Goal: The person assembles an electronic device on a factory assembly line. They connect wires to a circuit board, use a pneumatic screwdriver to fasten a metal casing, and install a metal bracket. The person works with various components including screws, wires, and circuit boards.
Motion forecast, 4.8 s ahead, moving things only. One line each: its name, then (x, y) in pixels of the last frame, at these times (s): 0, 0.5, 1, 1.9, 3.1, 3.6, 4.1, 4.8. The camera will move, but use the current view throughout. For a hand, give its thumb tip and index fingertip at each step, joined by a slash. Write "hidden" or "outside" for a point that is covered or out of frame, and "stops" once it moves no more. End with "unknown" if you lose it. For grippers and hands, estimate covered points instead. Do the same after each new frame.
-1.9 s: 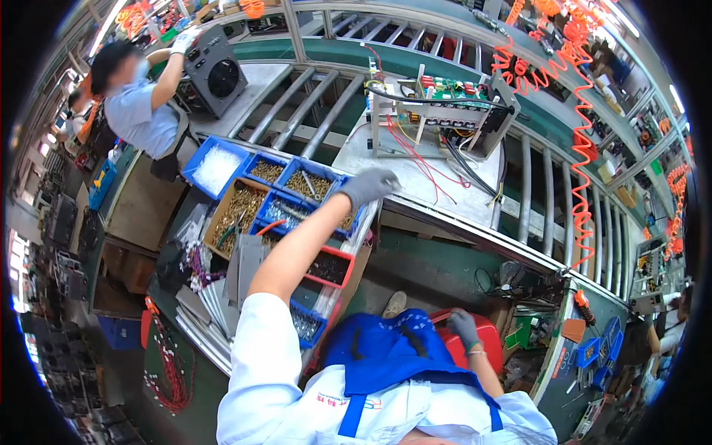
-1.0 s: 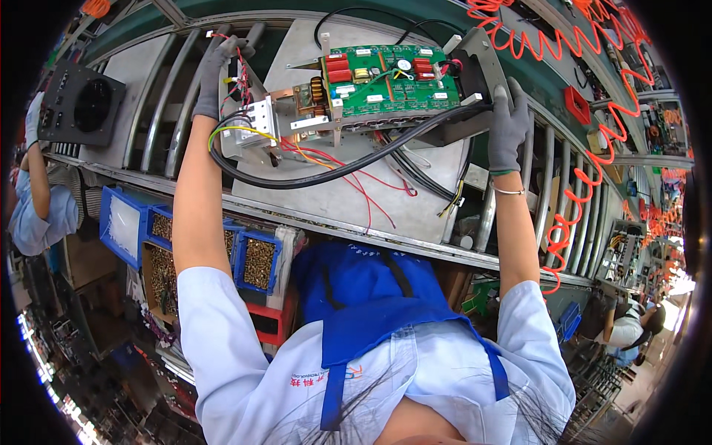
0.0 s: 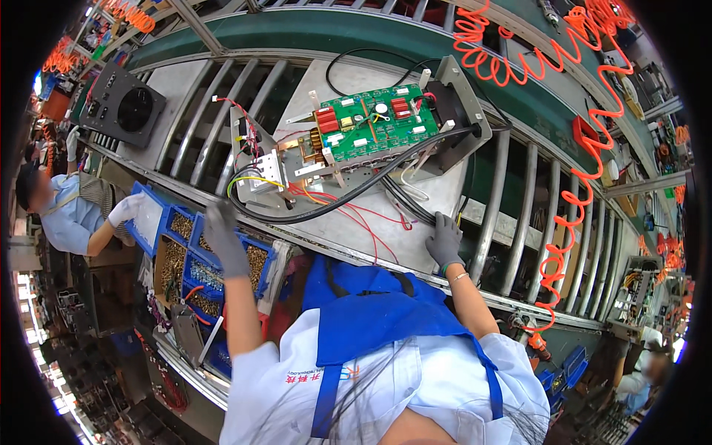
black sleeved wire bundle with connectors: (412, 204) (412, 220) (405, 209) (369, 188) (394, 141) (361, 144) (365, 151) (376, 152)
left hand: (214, 204)/(222, 197) (427, 248)/(441, 221) (410, 213)/(415, 197) (353, 227)/(350, 210) (369, 119)/(361, 113) (284, 121)/(294, 114) (323, 115)/(322, 119) (267, 145)/(271, 138)
right hand: (430, 235)/(437, 212) (439, 257)/(442, 243) (418, 238)/(415, 226) (385, 159)/(369, 164) (405, 106)/(394, 93) (335, 107)/(335, 107) (330, 124)/(330, 118) (355, 128)/(357, 124)

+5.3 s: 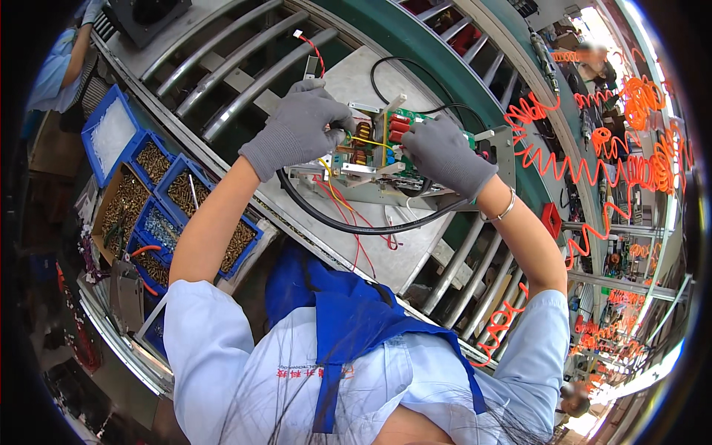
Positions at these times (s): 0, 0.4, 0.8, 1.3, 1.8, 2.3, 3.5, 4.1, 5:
black sleeved wire bundle with connectors: (424, 185) (428, 183) (430, 180) (429, 182) (417, 191) (413, 190) (402, 168) (396, 161) (397, 167)
left hand: (333, 133)/(342, 126) (331, 132)/(340, 126) (330, 135)/(338, 127) (330, 136)/(337, 128) (334, 139)/(343, 135) (367, 123)/(373, 118) (414, 137)/(442, 104) (409, 134)/(435, 101) (414, 132)/(433, 99)
right hand: (415, 153)/(417, 151) (416, 151)/(419, 147) (419, 148)/(424, 145) (422, 150)/(421, 147) (416, 159)/(414, 156) (411, 157)/(408, 147) (432, 134)/(429, 133) (418, 135)/(412, 120) (427, 136)/(414, 136)

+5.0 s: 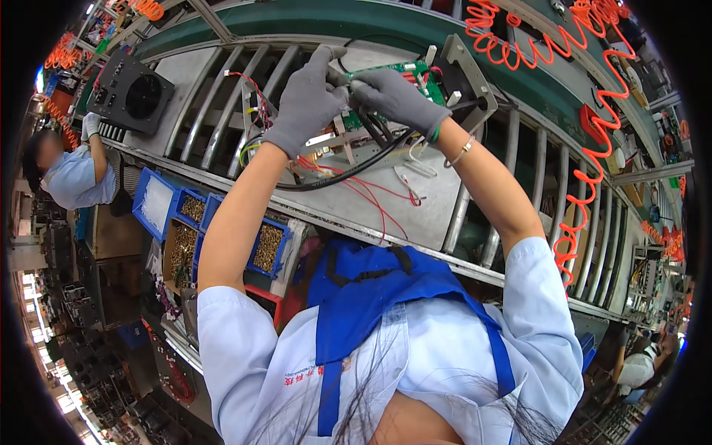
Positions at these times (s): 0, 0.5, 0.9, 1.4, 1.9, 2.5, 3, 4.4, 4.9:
metal chassis with green circuit board: (362, 117) (362, 117) (362, 117) (363, 112) (378, 133) (395, 95) (373, 79) (382, 120) (366, 125)
black sleeved wire bundle with connectors: (374, 126) (373, 122) (370, 71) stops
left hand: (340, 87)/(340, 54) (334, 71)/(329, 37) (204, 65)/(209, 61) (241, 90)/(255, 89) (243, 155)/(246, 153) (371, 231)/(374, 203) (314, 68)/(314, 51) (291, 70)/(288, 70) (275, 144)/(255, 140)
right hand: (353, 84)/(355, 91) (355, 66)/(339, 73) (496, 76)/(507, 67) (480, 76)/(486, 68) (484, 87)/(497, 93) (381, 9)/(388, 1) (429, 143)/(431, 117) (408, 233)/(415, 229) (447, 190)/(455, 177)

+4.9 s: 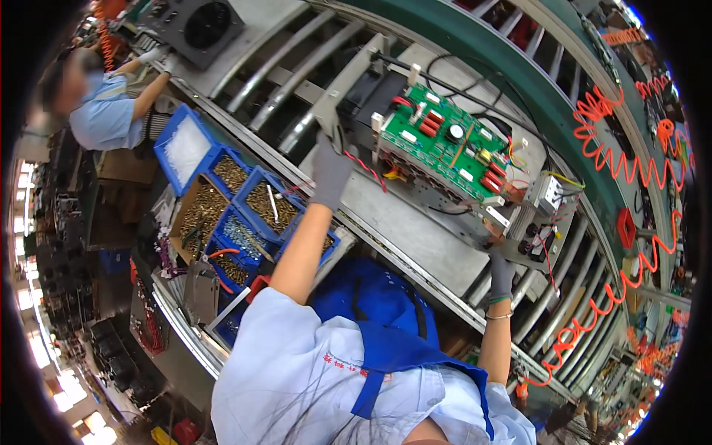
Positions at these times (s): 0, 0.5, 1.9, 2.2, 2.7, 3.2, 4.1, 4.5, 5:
left hand: (353, 145)/(330, 131) (387, 178)/(371, 149) (376, 77)/(397, 61) (408, 68)/(409, 53) (346, 65)/(349, 57) (331, 158)/(340, 153) (401, 233)/(400, 230) (360, 291)/(357, 278) (203, 303)/(194, 298)
right hand: (494, 249)/(503, 238) (439, 231)/(445, 202) (444, 264)/(444, 245) (453, 270)/(453, 253) (581, 239)/(573, 214) (532, 289)/(531, 271) (476, 235)/(467, 229) (445, 266)/(435, 263) (339, 255)/(326, 250)

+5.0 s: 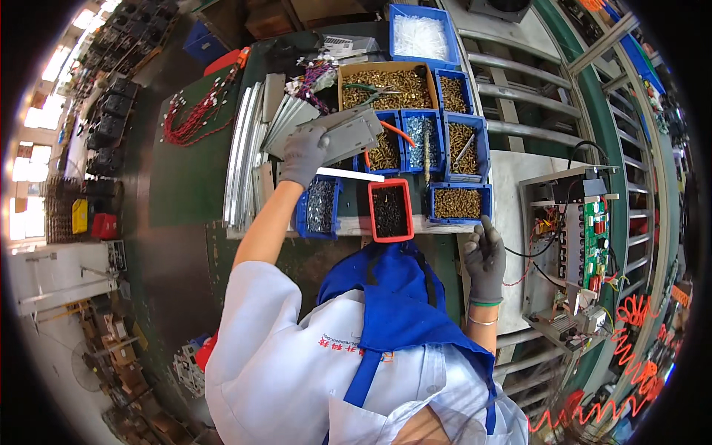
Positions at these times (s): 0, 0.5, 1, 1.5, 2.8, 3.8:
rectangular gray metal bracket: (343, 133) (478, 185) (583, 345) (590, 302) stops
left hand: (325, 141)/(322, 129) (444, 170)/(448, 162) (554, 338)/(541, 335) (564, 302)/(555, 306) (562, 304)/(560, 306) (417, 108)/(409, 101)
right hand: (495, 233)/(484, 219) (452, 230)/(468, 208) (586, 363)/(594, 353) (586, 381)/(593, 372) (576, 380)/(584, 371) (563, 284)/(577, 277)

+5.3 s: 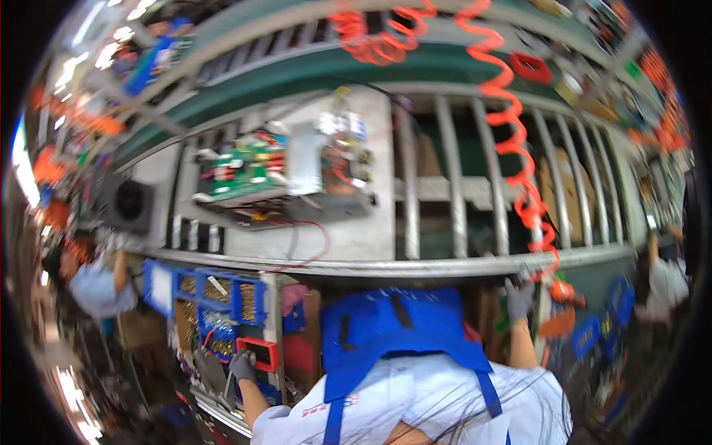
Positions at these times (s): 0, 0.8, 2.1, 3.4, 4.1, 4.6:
pneumatic screwdriver: (565, 294) (623, 228) (253, 227) (314, 124) (318, 124) (298, 130)
left hand: (245, 352)/(243, 346) (220, 357)/(218, 353) (240, 216)/(263, 217) (316, 187)/(327, 192) (321, 189)/(332, 195) (322, 191)/(333, 196)
right hand: (510, 282)/(534, 269) (648, 246)/(653, 222) (229, 253)/(220, 189) (292, 137)/(297, 80) (293, 138)/(298, 83) (281, 146)/(285, 97)

